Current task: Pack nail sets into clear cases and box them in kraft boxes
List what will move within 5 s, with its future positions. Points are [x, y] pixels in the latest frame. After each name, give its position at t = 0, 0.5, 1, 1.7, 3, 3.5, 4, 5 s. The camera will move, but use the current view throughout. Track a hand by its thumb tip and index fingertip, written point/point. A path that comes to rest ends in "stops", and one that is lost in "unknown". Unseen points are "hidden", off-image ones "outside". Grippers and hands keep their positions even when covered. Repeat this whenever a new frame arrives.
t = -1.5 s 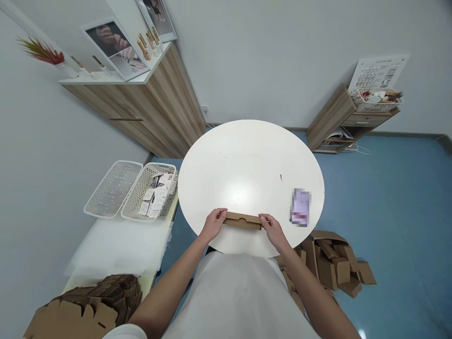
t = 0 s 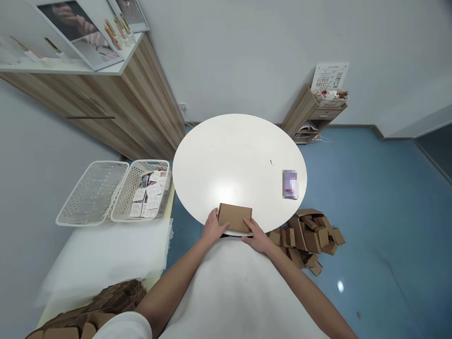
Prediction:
kraft cardboard box: [234, 218] [235, 223] [238, 223] [361, 251] hidden hidden hidden hidden
left hand: [228, 223]/[219, 210] [229, 225]/[222, 211] [229, 216]/[225, 210] [350, 238]/[343, 231] [244, 223]/[241, 221] [244, 238]/[240, 233] unknown
right hand: [244, 240]/[245, 219] [241, 250]/[246, 226] [248, 233]/[255, 220] [365, 263]/[380, 271] [280, 184]/[279, 178] unknown

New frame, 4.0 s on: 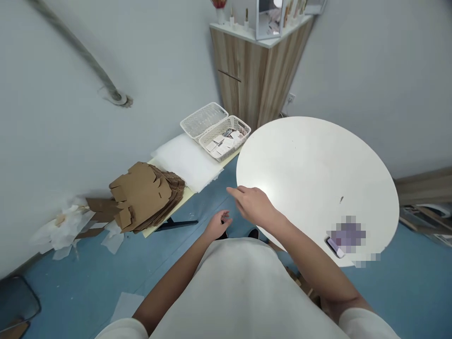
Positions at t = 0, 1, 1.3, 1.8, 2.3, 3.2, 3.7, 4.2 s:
white card of pink press-on nails: hidden hidden hidden [222, 150] [222, 149] [213, 166] [231, 190] [266, 203]
right hand: [236, 204]/[226, 191] [219, 165]/[220, 159] [220, 154]/[221, 151] [223, 155]/[223, 157] [222, 155]/[222, 154] [214, 166]/[217, 162] [236, 188]/[236, 187] [280, 206]/[279, 201]

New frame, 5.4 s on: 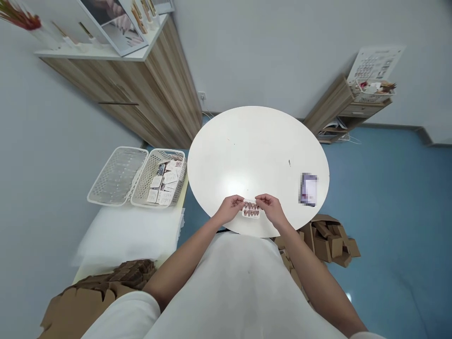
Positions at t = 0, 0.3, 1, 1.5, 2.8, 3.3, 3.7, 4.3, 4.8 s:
white card of pink press-on nails: [251, 209] [248, 210] [249, 205] [248, 209] [233, 197] [206, 178] [202, 176] stops
left hand: [247, 203]/[247, 203] [243, 204]/[242, 205] [243, 213]/[244, 203] [242, 219]/[244, 205] [233, 215]/[231, 201] [205, 194]/[203, 182] [199, 191]/[198, 180] [199, 194]/[197, 183] [199, 221]/[194, 210]
right hand: [257, 200]/[256, 199] [254, 213]/[257, 196] [252, 213]/[253, 200] [252, 216]/[250, 206] [239, 216]/[235, 203] [209, 196]/[208, 184] [204, 192]/[204, 182] [206, 195]/[204, 183] [214, 208]/[211, 195]

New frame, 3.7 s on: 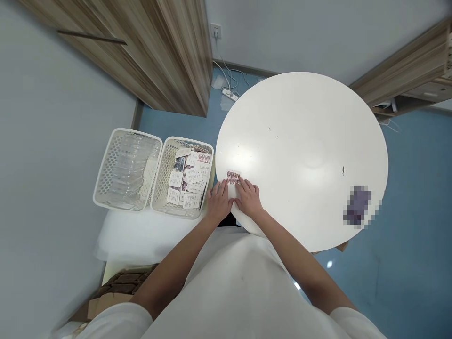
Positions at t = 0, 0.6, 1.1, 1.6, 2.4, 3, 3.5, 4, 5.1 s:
clear hinged plastic case: hidden hidden hidden hidden hidden hidden [136, 162] [179, 234] [320, 240]
left hand: [233, 199]/[229, 183] [232, 203]/[228, 187] [234, 234]/[227, 220] [205, 260]/[200, 243] [157, 238]/[154, 226] [136, 163]/[150, 161] [131, 167]/[140, 165] [167, 243]/[174, 229] [313, 240]/[305, 222]
right hand: [237, 199]/[235, 186] [239, 202]/[237, 187] [250, 219]/[246, 203] [214, 242]/[206, 226] [173, 214]/[166, 201] [149, 171]/[152, 164] [139, 174]/[140, 167] [189, 242]/[189, 225] [334, 250]/[332, 246]

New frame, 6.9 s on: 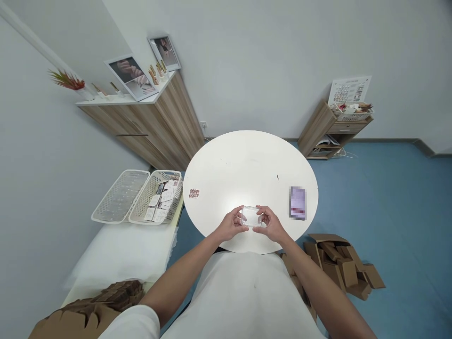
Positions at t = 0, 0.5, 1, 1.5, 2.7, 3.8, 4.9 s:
left hand: [248, 229]/[245, 207] [250, 226]/[246, 207] [249, 230]/[246, 217] [248, 230]/[243, 221] [247, 227]/[245, 214] [208, 227]/[206, 219] [191, 204]/[191, 196]
right hand: [255, 231]/[258, 216] [258, 227]/[260, 214] [264, 205]/[259, 211] [263, 221]/[260, 218] [261, 221]/[259, 216] [234, 221]/[233, 215] [194, 201]/[202, 194]

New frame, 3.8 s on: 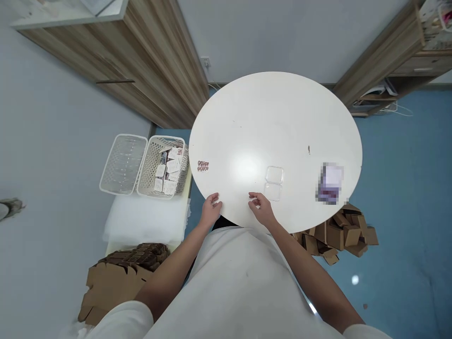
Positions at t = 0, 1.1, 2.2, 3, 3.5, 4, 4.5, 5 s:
white card of pink press-on nails: [203, 167] [203, 166] [231, 184] [272, 193] [272, 193] [272, 192] [269, 194] [251, 209]
clear hinged plastic case: [273, 188] [273, 188] [273, 188] [273, 188] [272, 186] [272, 186] [270, 189] [252, 203]
left hand: [221, 203]/[218, 194] [199, 178]/[198, 167] [224, 191]/[225, 182] [266, 200]/[268, 196] [268, 203]/[267, 190] [265, 202]/[265, 189] [264, 199]/[260, 190] [245, 205]/[245, 204]
right hand: [251, 203]/[249, 195] [203, 176]/[211, 167] [237, 188]/[240, 183] [278, 202]/[278, 192] [277, 204]/[277, 192] [278, 203]/[280, 191] [276, 198]/[278, 189] [260, 212]/[263, 199]

